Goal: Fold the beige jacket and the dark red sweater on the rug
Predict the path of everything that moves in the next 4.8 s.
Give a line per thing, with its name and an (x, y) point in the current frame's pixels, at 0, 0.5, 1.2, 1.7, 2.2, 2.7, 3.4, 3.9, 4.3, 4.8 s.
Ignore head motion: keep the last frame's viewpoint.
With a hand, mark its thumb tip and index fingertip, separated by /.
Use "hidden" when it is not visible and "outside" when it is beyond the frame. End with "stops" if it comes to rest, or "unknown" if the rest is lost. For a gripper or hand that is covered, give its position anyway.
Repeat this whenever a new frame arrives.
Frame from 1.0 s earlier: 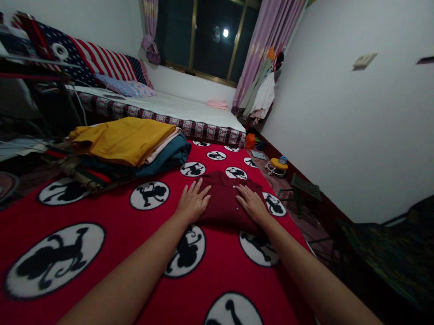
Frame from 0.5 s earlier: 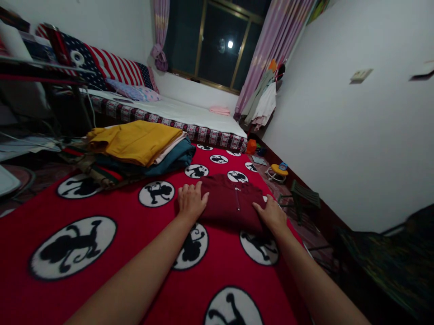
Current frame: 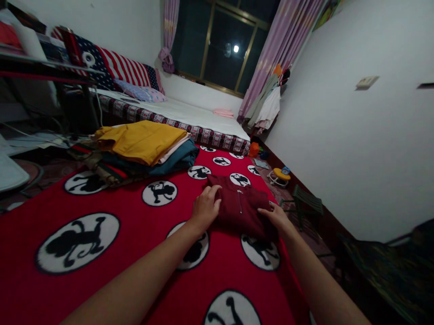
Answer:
dark red sweater: (240, 206) (238, 202) (239, 165) stops
left hand: (218, 199)/(221, 188) (214, 196)/(220, 187) (225, 181)/(221, 173) (224, 203)/(220, 191) (220, 226)/(216, 210) (216, 223)/(216, 210) (216, 223)/(215, 210) (216, 223)/(215, 211) (219, 220)/(218, 207) (204, 209)/(211, 206)
right hand: (257, 209)/(260, 206) (261, 203)/(261, 191) (247, 179)/(255, 174) (247, 198)/(254, 192) (251, 210)/(251, 205) (252, 210)/(251, 206) (252, 211)/(250, 207) (252, 211)/(250, 206) (233, 204)/(234, 198) (218, 202)/(214, 200)

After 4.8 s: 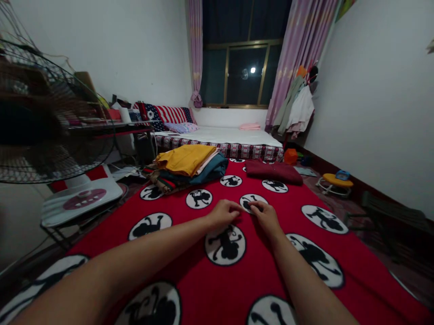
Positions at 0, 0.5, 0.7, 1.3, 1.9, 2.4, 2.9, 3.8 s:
mustard yellow garment: (186, 158) (186, 158) (189, 158) (202, 173) (210, 249) (210, 253) (212, 256) (252, 246)
right hand: (252, 206)/(247, 205) (251, 207)/(246, 206) (251, 206)/(246, 205) (255, 199)/(250, 201) (236, 212)/(234, 205) (213, 223)/(226, 193) (221, 211)/(228, 205) (288, 201)/(302, 200)

